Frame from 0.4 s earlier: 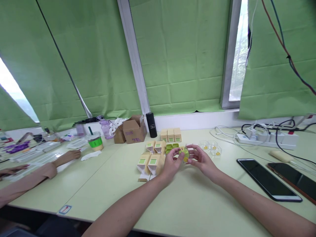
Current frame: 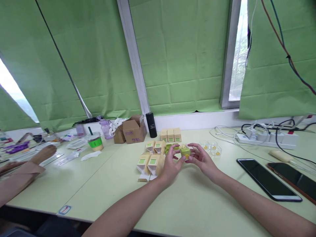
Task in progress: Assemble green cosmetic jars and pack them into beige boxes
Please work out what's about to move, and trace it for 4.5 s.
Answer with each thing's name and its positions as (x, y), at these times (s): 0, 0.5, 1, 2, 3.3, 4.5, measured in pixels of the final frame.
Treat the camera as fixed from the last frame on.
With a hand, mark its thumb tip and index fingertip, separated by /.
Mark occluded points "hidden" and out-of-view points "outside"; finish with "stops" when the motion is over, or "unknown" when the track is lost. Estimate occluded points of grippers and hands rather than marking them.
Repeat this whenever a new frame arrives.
green and clear cosmetic jar: (185, 153) (186, 154) (190, 149) (187, 153) (184, 163) (185, 163)
left hand: (186, 156)/(181, 147) (185, 155)/(183, 149) (184, 154)/(182, 148) (186, 156)/(181, 146) (186, 167)/(186, 158) (162, 164)/(157, 161)
right hand: (188, 156)/(188, 146) (189, 156)/(187, 148) (195, 150)/(192, 144) (192, 155)/(194, 143) (195, 158)/(193, 151) (193, 157)/(192, 152)

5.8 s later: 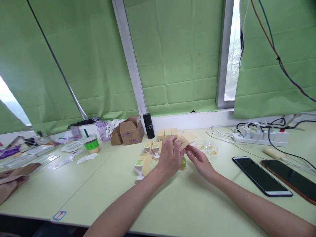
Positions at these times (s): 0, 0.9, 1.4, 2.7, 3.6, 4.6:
beige box with green label: (183, 142) (186, 150) (181, 157) (178, 149) stops
left hand: (181, 150)/(182, 142) (178, 154)/(176, 142) (179, 159)/(177, 149) (174, 148)/(169, 144) (178, 154)/(175, 143) (179, 153)/(177, 147)
right hand: (187, 151)/(183, 146) (190, 154)/(189, 142) (193, 155)/(191, 143) (190, 157)/(186, 146) (189, 154)/(186, 145) (187, 155)/(184, 146)

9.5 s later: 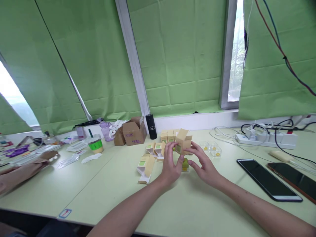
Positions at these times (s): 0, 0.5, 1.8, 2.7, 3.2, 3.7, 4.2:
green and clear cosmetic jar: (185, 166) (184, 165) (195, 159) (197, 151) (190, 148) (190, 152) (189, 156)
beige box with green label: (184, 143) (175, 144) (185, 162) (187, 162) (188, 165) stops
left hand: (182, 155)/(179, 144) (179, 150)/(173, 144) (180, 155)/(178, 152) (179, 160)/(180, 149) (180, 161)/(182, 150) stops
right hand: (189, 160)/(184, 150) (188, 167)/(182, 152) (200, 162)/(194, 154) (198, 153)/(197, 147) (195, 151)/(193, 143) (194, 154)/(191, 145) (194, 159)/(189, 151)

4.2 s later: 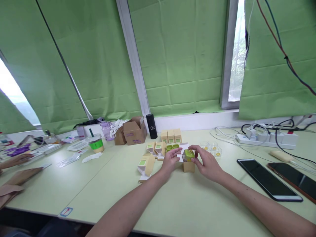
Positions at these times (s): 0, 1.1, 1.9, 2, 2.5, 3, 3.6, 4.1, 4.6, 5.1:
left hand: (180, 160)/(183, 149) (181, 160)/(184, 149) (179, 156)/(183, 150) (179, 156)/(183, 150) (186, 156)/(182, 150) stops
right hand: (193, 158)/(189, 150) (190, 156)/(188, 158) (195, 151)/(191, 151) (198, 150)/(193, 149) (195, 152)/(194, 148) (194, 153)/(193, 149) (194, 153)/(194, 149) (189, 156)/(191, 152) stops

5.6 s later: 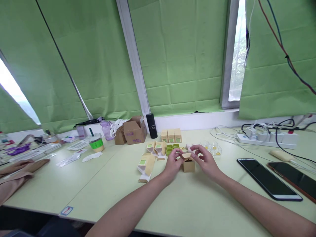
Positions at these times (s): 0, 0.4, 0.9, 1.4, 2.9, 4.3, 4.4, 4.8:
beige box with green label: (189, 164) (189, 164) (189, 164) (189, 164) (189, 160) (189, 139) (189, 136) (188, 134)
left hand: (188, 157)/(182, 154) (182, 155)/(183, 153) (184, 161)/(187, 160) (183, 163)/(185, 161) (181, 158)/(183, 149) (179, 162)/(184, 160) stops
right hand: (192, 152)/(191, 150) (191, 156)/(190, 155) (193, 159)/(192, 160) (195, 162)/(193, 162) (194, 160)/(191, 152) (192, 142)/(194, 133) (192, 139)/(193, 130) (192, 135)/(192, 130)

